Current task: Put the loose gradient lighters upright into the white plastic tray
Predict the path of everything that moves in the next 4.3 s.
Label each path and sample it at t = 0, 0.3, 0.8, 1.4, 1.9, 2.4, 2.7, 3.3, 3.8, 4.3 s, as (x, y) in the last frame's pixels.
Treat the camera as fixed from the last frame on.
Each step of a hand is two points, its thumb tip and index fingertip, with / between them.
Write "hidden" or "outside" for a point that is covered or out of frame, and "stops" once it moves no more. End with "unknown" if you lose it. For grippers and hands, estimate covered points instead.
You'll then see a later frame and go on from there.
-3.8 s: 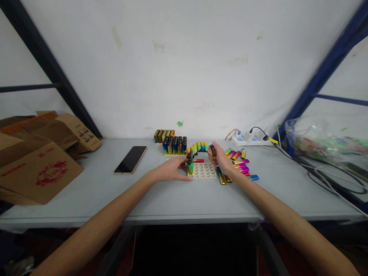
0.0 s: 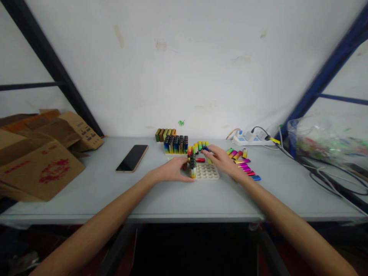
blue-yellow gradient lighter: (207, 154) (201, 158) (198, 159) stops
red-gold gradient lighter: hidden hidden (215, 151) (216, 152) (215, 147) (210, 154) (211, 156) (211, 150) (217, 150) (204, 154)
right hand: (204, 152)/(207, 157) (200, 157)/(206, 162) (197, 160)/(202, 163) (214, 151)/(214, 150) (214, 148)/(214, 146) (209, 148)/(206, 145) (210, 146)/(206, 146) (211, 143)/(209, 150) (208, 146)/(216, 156) (203, 152)/(205, 158)

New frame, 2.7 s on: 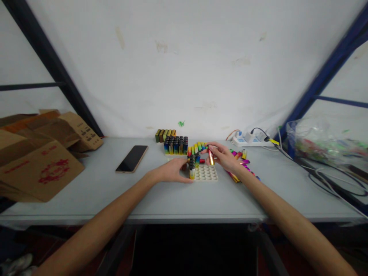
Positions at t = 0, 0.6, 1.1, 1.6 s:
red-gold gradient lighter: (211, 156) (211, 150) (217, 150) (204, 155)
right hand: (210, 147)/(205, 147) (211, 144)/(209, 151) (208, 147)/(216, 157) (203, 153)/(205, 159)

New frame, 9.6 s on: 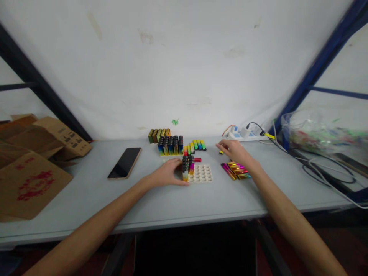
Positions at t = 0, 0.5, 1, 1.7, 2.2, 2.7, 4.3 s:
green-yellow gradient lighter: (222, 151) (223, 150) (215, 145) (210, 151) (212, 152) hidden (187, 174)
right hand: (217, 146)/(219, 150) (225, 151)/(220, 149) (215, 148)/(213, 145) (208, 146)/(207, 153) (203, 148)/(211, 159) unknown

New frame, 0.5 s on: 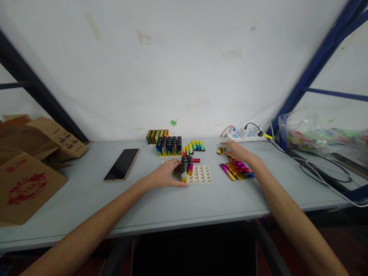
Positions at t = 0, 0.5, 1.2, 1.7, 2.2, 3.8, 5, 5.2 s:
green-yellow gradient lighter: (221, 150) (214, 146) (209, 151) (210, 153) hidden (185, 174) stops
green-yellow gradient lighter: hidden hidden hidden hidden hidden (193, 146) (206, 150) (209, 149)
right hand: (224, 152)/(218, 149) (214, 149)/(212, 146) (207, 146)/(205, 154) (201, 149)/(210, 160) unknown

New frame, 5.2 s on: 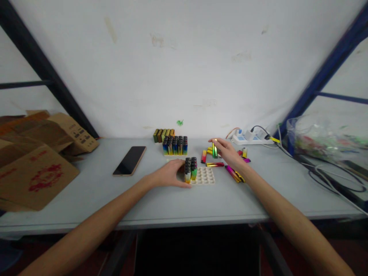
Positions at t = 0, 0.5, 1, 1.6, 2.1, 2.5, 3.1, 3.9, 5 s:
green-yellow gradient lighter: (214, 150) (202, 145) (210, 150) (213, 151) (211, 150) (202, 165) (193, 169) stops
green-yellow gradient lighter: hidden hidden (226, 150) (226, 150) (226, 150) (226, 150) (226, 150) (226, 150) (215, 146)
right hand: (212, 142)/(209, 143) (209, 149)/(210, 147) (205, 153)/(205, 152) (211, 146)/(215, 156) (211, 142)/(202, 150) (197, 159)/(204, 165) (191, 173)/(198, 171) (224, 149)/(223, 145) (214, 142)/(212, 143)

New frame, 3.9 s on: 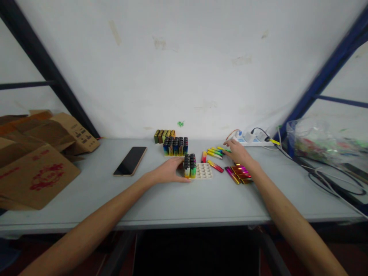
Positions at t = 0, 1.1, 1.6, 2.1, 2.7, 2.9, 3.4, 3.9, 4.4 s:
green-yellow gradient lighter: (221, 150) (215, 148) (216, 150) (209, 149) (200, 156) (198, 159) stops
blue-yellow gradient lighter: (227, 150) (227, 150) (227, 150) (227, 150) (227, 150) (227, 150) (227, 150) (217, 150) (217, 150)
right hand: (224, 151)/(223, 146) (214, 144)/(212, 144) (209, 147)/(215, 156) (206, 148)/(205, 154) (199, 158)/(204, 162) (198, 159)/(202, 163) (200, 159)/(198, 158) (219, 151)/(218, 150) (219, 151)/(219, 152)

